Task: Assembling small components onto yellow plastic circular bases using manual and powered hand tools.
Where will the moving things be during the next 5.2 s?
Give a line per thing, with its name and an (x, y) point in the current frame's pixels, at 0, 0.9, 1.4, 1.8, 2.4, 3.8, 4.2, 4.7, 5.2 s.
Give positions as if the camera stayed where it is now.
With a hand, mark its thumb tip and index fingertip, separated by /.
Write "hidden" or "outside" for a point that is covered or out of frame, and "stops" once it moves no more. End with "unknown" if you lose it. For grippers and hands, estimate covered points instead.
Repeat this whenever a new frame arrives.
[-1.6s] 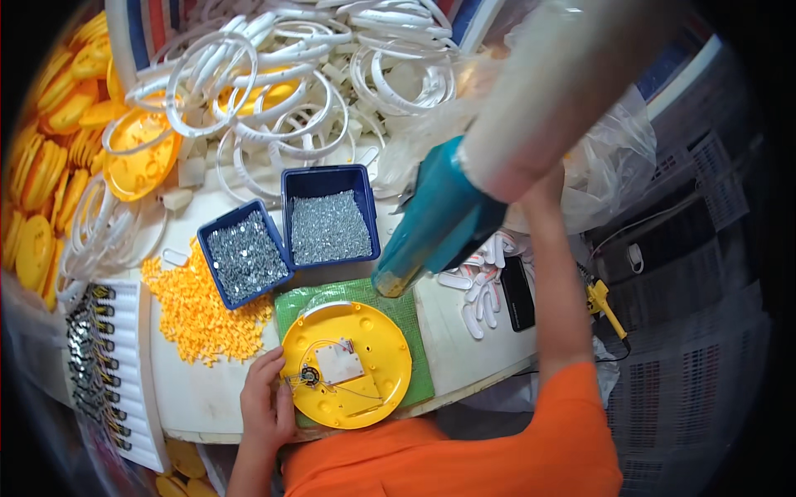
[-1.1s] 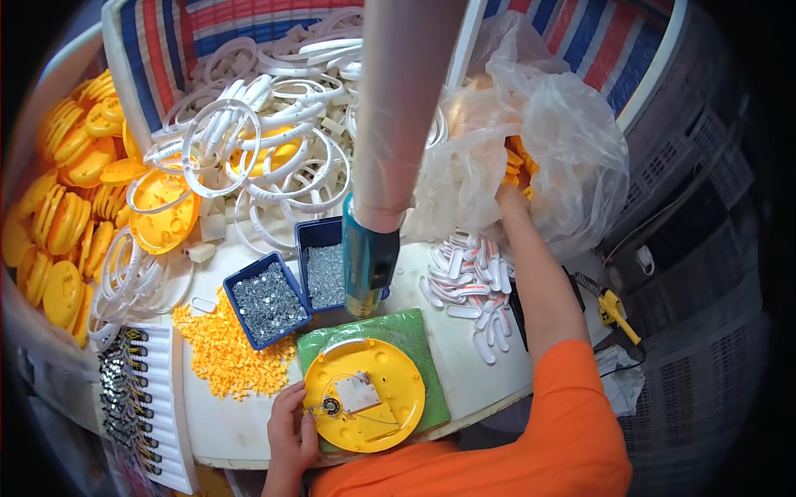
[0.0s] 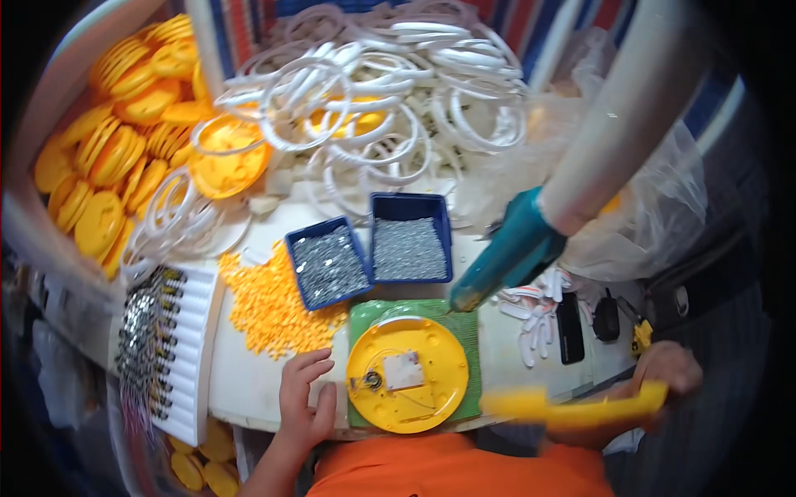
yellow round cover with center hole: (575, 406) (293, 363) (306, 370) (309, 366) (388, 373) (364, 406) (367, 406) (357, 378) (356, 332)
white plastic ring: (305, 103) (305, 103) (293, 106) (340, 136) (397, 356) (371, 416) (370, 414) (355, 384) (352, 334)
left hand: (328, 388)/(329, 366) (221, 380)/(258, 346) (234, 371)/(270, 343) (241, 370)/(279, 347) (366, 451)/(307, 370) (253, 397)/(313, 360) (261, 411)/(318, 363) (275, 376)/(283, 352) (265, 360)/(273, 325)
right hand: (647, 409)/(671, 386) (554, 220)/(559, 201) (355, 132)/(335, 119) (410, 146)/(398, 135) (400, 433)/(382, 427) (430, 359)/(415, 337) (432, 359)/(418, 335) (429, 407)/(422, 382) (382, 421)/(378, 365)

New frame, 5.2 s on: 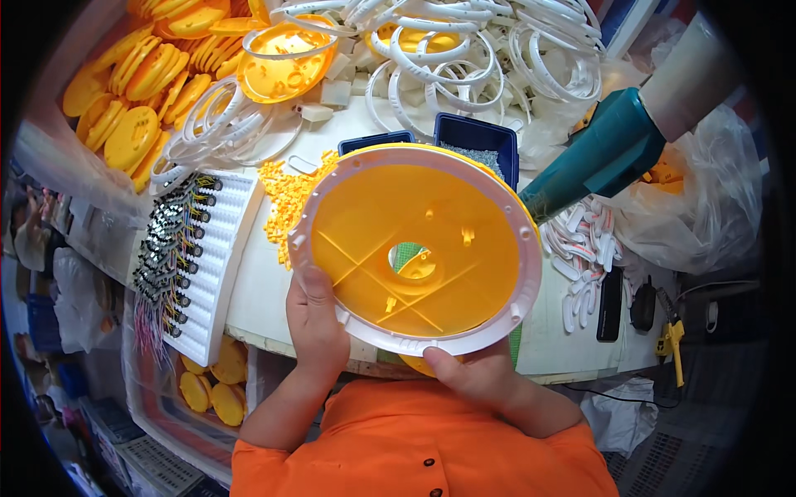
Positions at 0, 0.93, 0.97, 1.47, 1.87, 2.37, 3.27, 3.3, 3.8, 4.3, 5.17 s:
yellow round base with battery compartment and speaker: (420, 364) (420, 364) (420, 364) (433, 315) (444, 311) (441, 310) (456, 312) (457, 313) (464, 303) stops
yellow round cover with center hole: (414, 252) (576, 343) (569, 345) (495, 310) (453, 313) (453, 312) (462, 341) (464, 342) hidden hidden hidden
white plastic ring: (414, 251) (553, 352) (548, 355) hidden hidden hidden hidden hidden hidden hidden hidden
left hand: (304, 269)/(319, 232) (373, 296)/(369, 269) (367, 297)/(363, 271) (392, 310)/(392, 287) (388, 306)/(399, 282) (389, 307)/(402, 282) (428, 353)/(415, 299) (429, 355)/(416, 298) (412, 334)/(435, 316) (422, 358)/(437, 332) (453, 194)/(449, 187)
right hand: (421, 361)/(429, 295) (564, 360)/(556, 312) (562, 372)/(559, 324) (513, 331)/(515, 295) (473, 334)/(460, 306) (476, 330)/(461, 306) (527, 311)/(503, 286) (522, 317)/(501, 291) (503, 353)/(502, 332) (511, 236)/(511, 225) (490, 195)/(495, 189)

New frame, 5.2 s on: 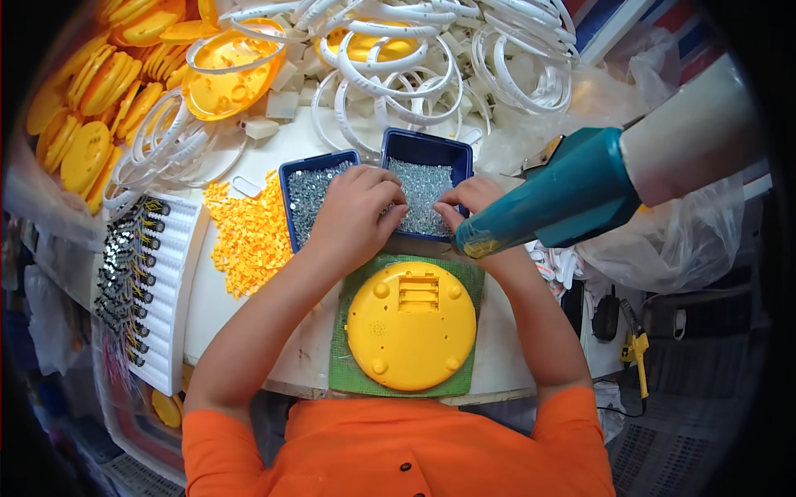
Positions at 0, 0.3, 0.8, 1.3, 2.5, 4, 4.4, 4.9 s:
left hand: (397, 213)/(393, 206) (361, 284)/(357, 278) (377, 349)/(377, 341) (371, 346)/(381, 333) (402, 212)/(409, 207) (375, 272)/(376, 264) (395, 214)/(394, 202) (393, 203)/(393, 198)
right hand: (438, 212)/(444, 205) (460, 306)/(459, 299) (451, 315)/(448, 304) (420, 203)/(422, 192) (441, 200)/(439, 191) (442, 231)/(439, 217) (438, 212)/(440, 205) (464, 230)/(464, 222)

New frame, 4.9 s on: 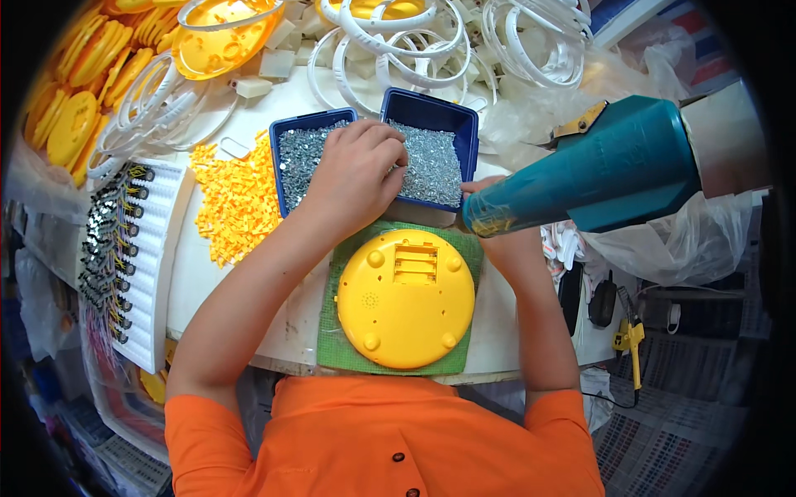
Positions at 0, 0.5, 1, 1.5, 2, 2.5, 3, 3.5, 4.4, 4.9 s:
left hand: (397, 170)/(398, 164) (338, 258)/(331, 256) (321, 264)/(318, 260) (312, 268)/(316, 255) (306, 258)/(310, 241) (425, 173)/(425, 162) (356, 229)/(349, 221) (323, 283)/(331, 275) (339, 293)/(341, 281) (399, 175)/(406, 162)
right hand: (471, 203)/(471, 195) (490, 297)/(489, 289) (475, 302)/(473, 297) (504, 296)/(501, 287) (441, 188)/(442, 179) (469, 183)/(469, 174) (491, 217)/(490, 212) (470, 281)/(473, 276) (428, 312)/(429, 307) (430, 312)/(432, 307)

